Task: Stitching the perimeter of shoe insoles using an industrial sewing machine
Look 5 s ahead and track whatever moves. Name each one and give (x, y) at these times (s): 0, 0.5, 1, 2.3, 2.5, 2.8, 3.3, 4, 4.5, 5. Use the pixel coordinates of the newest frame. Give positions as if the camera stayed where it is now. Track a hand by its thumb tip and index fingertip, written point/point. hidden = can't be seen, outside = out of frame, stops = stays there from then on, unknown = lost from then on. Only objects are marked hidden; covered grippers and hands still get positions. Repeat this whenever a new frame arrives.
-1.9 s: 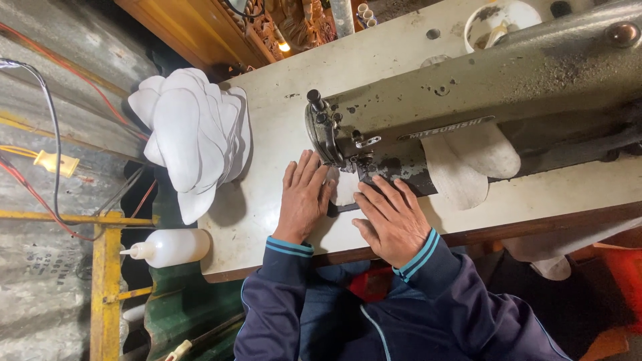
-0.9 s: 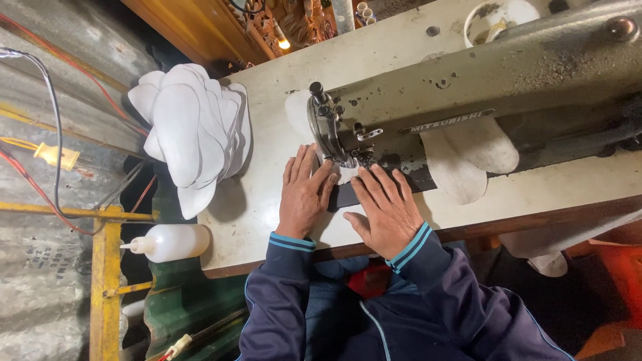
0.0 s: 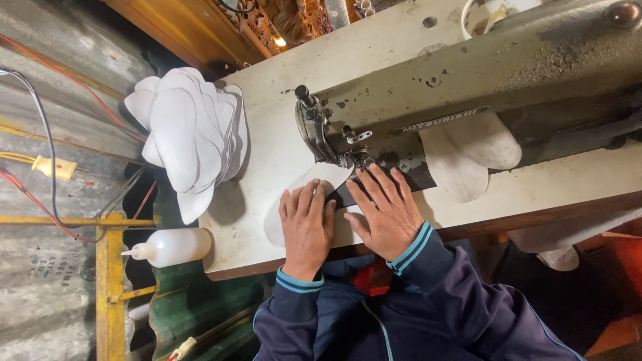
white fabric insole: (304, 199) (332, 207) (345, 209) (345, 183) (337, 173) (337, 173) (337, 173) (337, 173) (323, 152) (302, 170)
stack of white insoles: (189, 135) (189, 135) (189, 135) (198, 126) (227, 156) (310, 231) (309, 248) (496, 266) hidden hidden
left hand: (334, 201)/(326, 184) (345, 223)/(340, 204) (338, 226)/(339, 206) (234, 175)/(220, 142) (267, 210)/(250, 174) (357, 298)/(321, 250) (380, 352)/(344, 291) (347, 322)/(355, 315) (308, 162)/(312, 142) (314, 196)/(306, 178)
right hand: (344, 216)/(349, 183) (352, 210)/(350, 188) (352, 213)/(352, 188) (360, 204)/(355, 187) (367, 235)/(365, 225) (366, 289)/(342, 268) (340, 296)/(339, 270) (504, 307)/(517, 265) unknown

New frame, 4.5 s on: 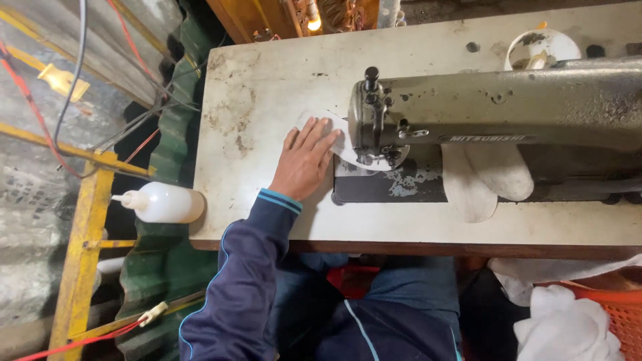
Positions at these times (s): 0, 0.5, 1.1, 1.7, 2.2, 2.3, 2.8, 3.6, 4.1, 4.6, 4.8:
white fabric insole: (349, 145) (329, 157) (349, 184) (403, 211) (432, 196) (430, 190) (430, 185) (424, 173) stops
plastic squeeze bottle of oil: (166, 204) (166, 204) (166, 204) (166, 204) (177, 201) (219, 203) (396, 225) (405, 194) stops
left hand: (329, 151)/(337, 133) (332, 186)/(325, 167) (372, 233)/(363, 210) (189, 223)/(146, 230) (198, 197)/(148, 204) (240, 205)/(200, 196) (382, 217)/(395, 203) (387, 188)/(403, 184) stops

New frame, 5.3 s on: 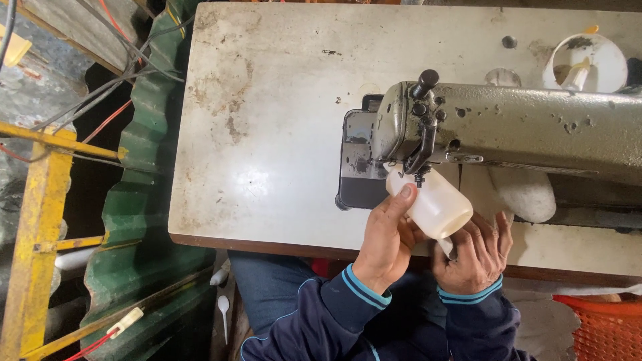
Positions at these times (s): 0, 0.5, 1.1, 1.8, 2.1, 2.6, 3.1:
white fabric insole: (447, 180) (444, 187) (441, 204) (449, 215) (396, 249) (365, 239) (368, 227)
plastic squeeze bottle of oil: (429, 201) (426, 218) (167, 184) (154, 194) stops
left hand: (409, 188)/(425, 188) (408, 209)/(425, 206) (201, 189)/(130, 182) (211, 218)/(154, 225) (348, 245)/(351, 219) (335, 209)/(374, 204) (348, 200)/(373, 185)
right hand: (442, 234)/(451, 224) (431, 237)/(453, 216) (436, 262)/(442, 219) (456, 280)/(447, 233) (393, 301)/(397, 275) (439, 309)/(447, 281) outside

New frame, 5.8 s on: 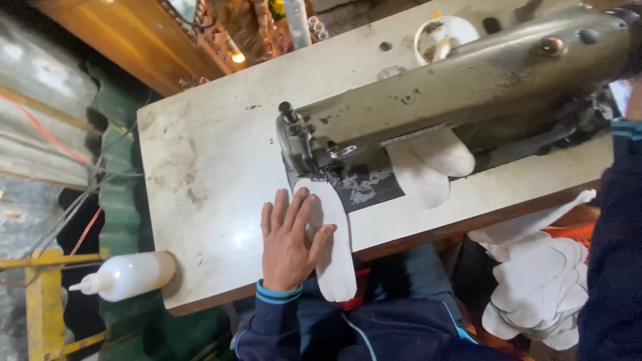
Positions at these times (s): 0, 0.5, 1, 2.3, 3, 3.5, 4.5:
white fabric insole: (329, 239) (328, 237) (323, 231) (310, 214) (312, 204) (312, 193) (298, 177)
left hand: (333, 228)/(313, 197) (327, 225)/(312, 197) (311, 221)/(306, 196) (317, 224)/(309, 203) (318, 222)/(309, 201) (312, 213)/(308, 193) (311, 206)/(302, 183)

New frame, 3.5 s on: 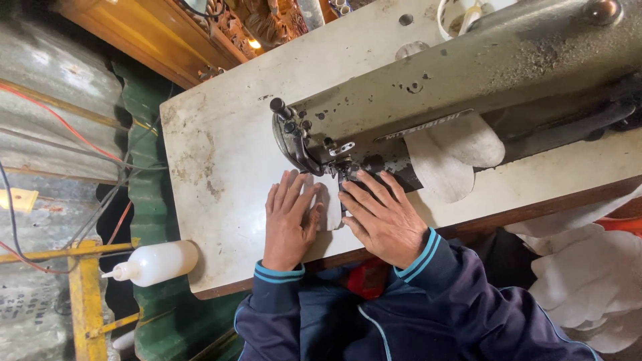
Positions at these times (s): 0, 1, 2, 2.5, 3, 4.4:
white fabric insole: (321, 186) (307, 169) (289, 148) (277, 181) (279, 210) (331, 221)
left hand: (322, 205)/(318, 184) (322, 197)/(314, 174) (315, 182)/(316, 179) (316, 197)/(311, 179) (322, 206)/(316, 185) (353, 262)/(338, 232)

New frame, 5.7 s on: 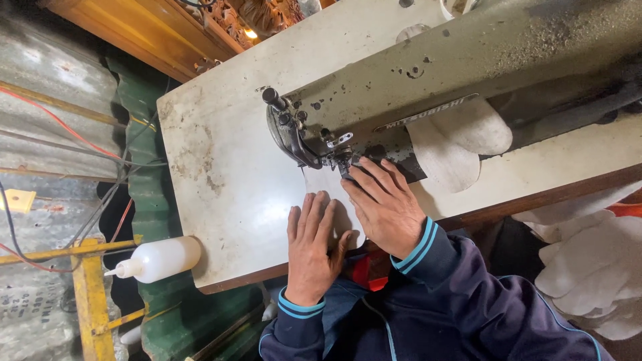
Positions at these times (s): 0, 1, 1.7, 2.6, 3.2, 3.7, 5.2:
white fabric insole: (329, 199) (329, 189) (322, 178) (313, 165) (309, 160) (299, 163) (289, 173)
left hand: (350, 232)/(334, 201) (345, 228)/(333, 200) (316, 203)/(315, 179) (310, 193)/(310, 168) (314, 186)/(312, 161) (303, 214)/(304, 190) (315, 194)/(311, 173)

